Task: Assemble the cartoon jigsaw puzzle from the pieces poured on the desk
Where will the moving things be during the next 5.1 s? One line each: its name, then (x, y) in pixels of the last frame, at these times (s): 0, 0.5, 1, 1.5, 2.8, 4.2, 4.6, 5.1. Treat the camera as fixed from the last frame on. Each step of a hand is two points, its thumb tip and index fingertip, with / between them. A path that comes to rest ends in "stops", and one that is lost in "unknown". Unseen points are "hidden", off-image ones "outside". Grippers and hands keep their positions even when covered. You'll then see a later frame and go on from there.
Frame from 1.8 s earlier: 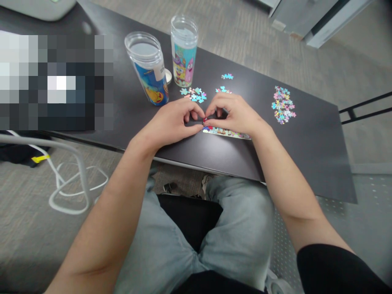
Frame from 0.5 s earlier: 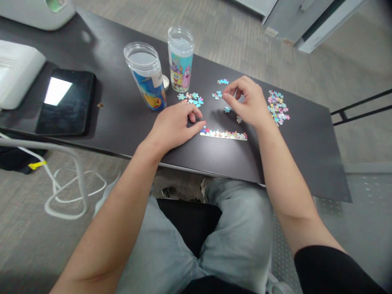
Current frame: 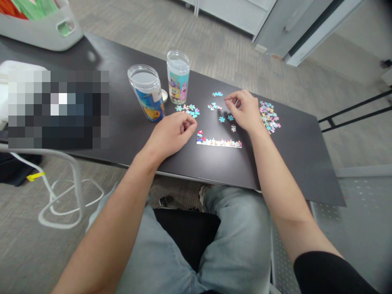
multicolored puzzle piece: (219, 107) (220, 110) (214, 117) (209, 121) (200, 128) (201, 132) (201, 130) (205, 122)
left hand: (195, 127)/(194, 130) (197, 129)/(196, 131) (198, 132)/(196, 132) (198, 134)/(197, 132) (199, 141)/(195, 131) stops
right hand: (225, 104)/(224, 103) (221, 112)/(218, 109) (213, 119)/(218, 115) (209, 123)/(212, 120) (201, 129)/(196, 124) (198, 132)/(199, 130) (198, 132)/(198, 127) (201, 123)/(200, 120)

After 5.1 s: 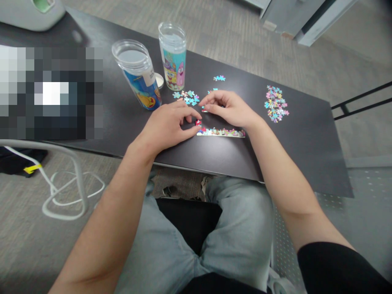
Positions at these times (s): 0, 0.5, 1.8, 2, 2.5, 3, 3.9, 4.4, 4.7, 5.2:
multicolored puzzle piece: (204, 109) (204, 111) (204, 110) (213, 97) (215, 99) (214, 100) (238, 75) (230, 82) (227, 84) (224, 86)
right hand: (200, 111)/(199, 108) (199, 112)/(205, 107) (198, 112)/(205, 106) (207, 101)/(214, 96) (209, 102)/(218, 94) (206, 104)/(217, 95) (237, 69)/(241, 76) (228, 77)/(233, 80) (226, 82)/(229, 82) (223, 85)/(222, 83)

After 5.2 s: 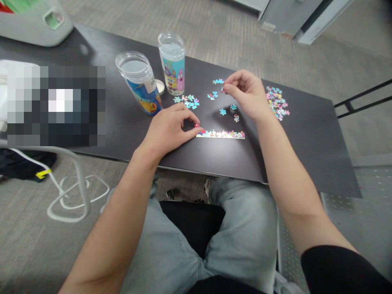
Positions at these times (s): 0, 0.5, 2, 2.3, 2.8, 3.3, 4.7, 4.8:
multicolored puzzle piece: (223, 89) (220, 92) (197, 120) stops
blue and pink puzzle piece: (211, 97) (211, 97) (211, 97) (211, 97) (211, 97) (210, 102) (199, 115) (200, 115)
left hand: (200, 130)/(198, 127) (203, 131)/(199, 125) (198, 131)/(191, 121) (199, 125)/(192, 120) (198, 124)/(194, 124) (197, 124)/(195, 118) stops
right hand: (222, 88)/(222, 86) (218, 93)/(217, 89) (192, 120)/(200, 118) (212, 93)/(217, 95) (213, 101)/(212, 93) (212, 102)/(209, 98) (199, 112)/(202, 114) (199, 112)/(201, 114)

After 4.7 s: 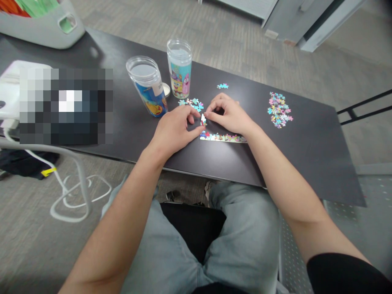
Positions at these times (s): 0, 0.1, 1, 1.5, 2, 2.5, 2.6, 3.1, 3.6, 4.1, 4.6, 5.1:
light blue puzzle piece: hidden hidden hidden (236, 111) (236, 111) (228, 108) (227, 107) hidden hidden hidden hidden hidden
pink and white puzzle piece: hidden hidden hidden (240, 122) (240, 122) hidden hidden hidden hidden hidden (231, 113) (231, 113)
left hand: (201, 129)/(199, 121) (201, 129)/(199, 122) (201, 128)/(201, 124) (199, 124)/(198, 113) (204, 127)/(200, 109) (215, 126)/(213, 109) (217, 127)/(214, 107) (211, 129)/(206, 107) (205, 132)/(204, 114) (208, 131)/(204, 113) (208, 131)/(205, 115) (207, 132)/(207, 116)
right hand: (203, 115)/(205, 117) (203, 116)/(205, 117) (202, 114)/(197, 106) (233, 85)/(233, 80) (236, 121)/(238, 102) (221, 116)/(220, 103) (220, 112)/(218, 102) (216, 107)/(212, 99) (220, 107)/(214, 103) (220, 105)/(213, 99) (223, 105)/(219, 101) (218, 102)/(225, 99)

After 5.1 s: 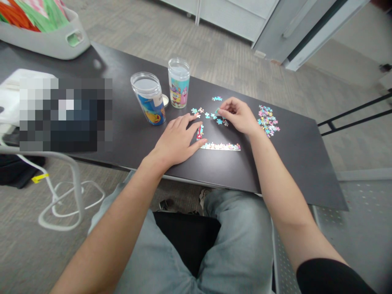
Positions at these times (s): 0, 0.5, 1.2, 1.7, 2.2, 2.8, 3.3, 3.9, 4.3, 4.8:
turquoise edge puzzle piece: (217, 112) (214, 113) (202, 120) (201, 123) (202, 126) stops
turquoise puzzle piece: (207, 116) (207, 116) (207, 116) (207, 116) (207, 116) (208, 115) (210, 115) (206, 125) stops
right hand: (213, 112)/(220, 110) (212, 116)/(214, 108) (201, 120)/(201, 118) (200, 124)/(201, 122) (213, 113)/(211, 112) (208, 118)/(207, 116) (208, 118)/(208, 114) (203, 122)/(204, 123) stops

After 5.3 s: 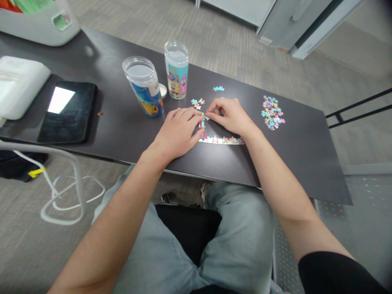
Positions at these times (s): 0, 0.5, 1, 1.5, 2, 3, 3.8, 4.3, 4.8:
light blue patterned puzzle piece: hidden hidden hidden hidden (231, 109) (233, 110) (212, 111) (213, 111) (210, 117)

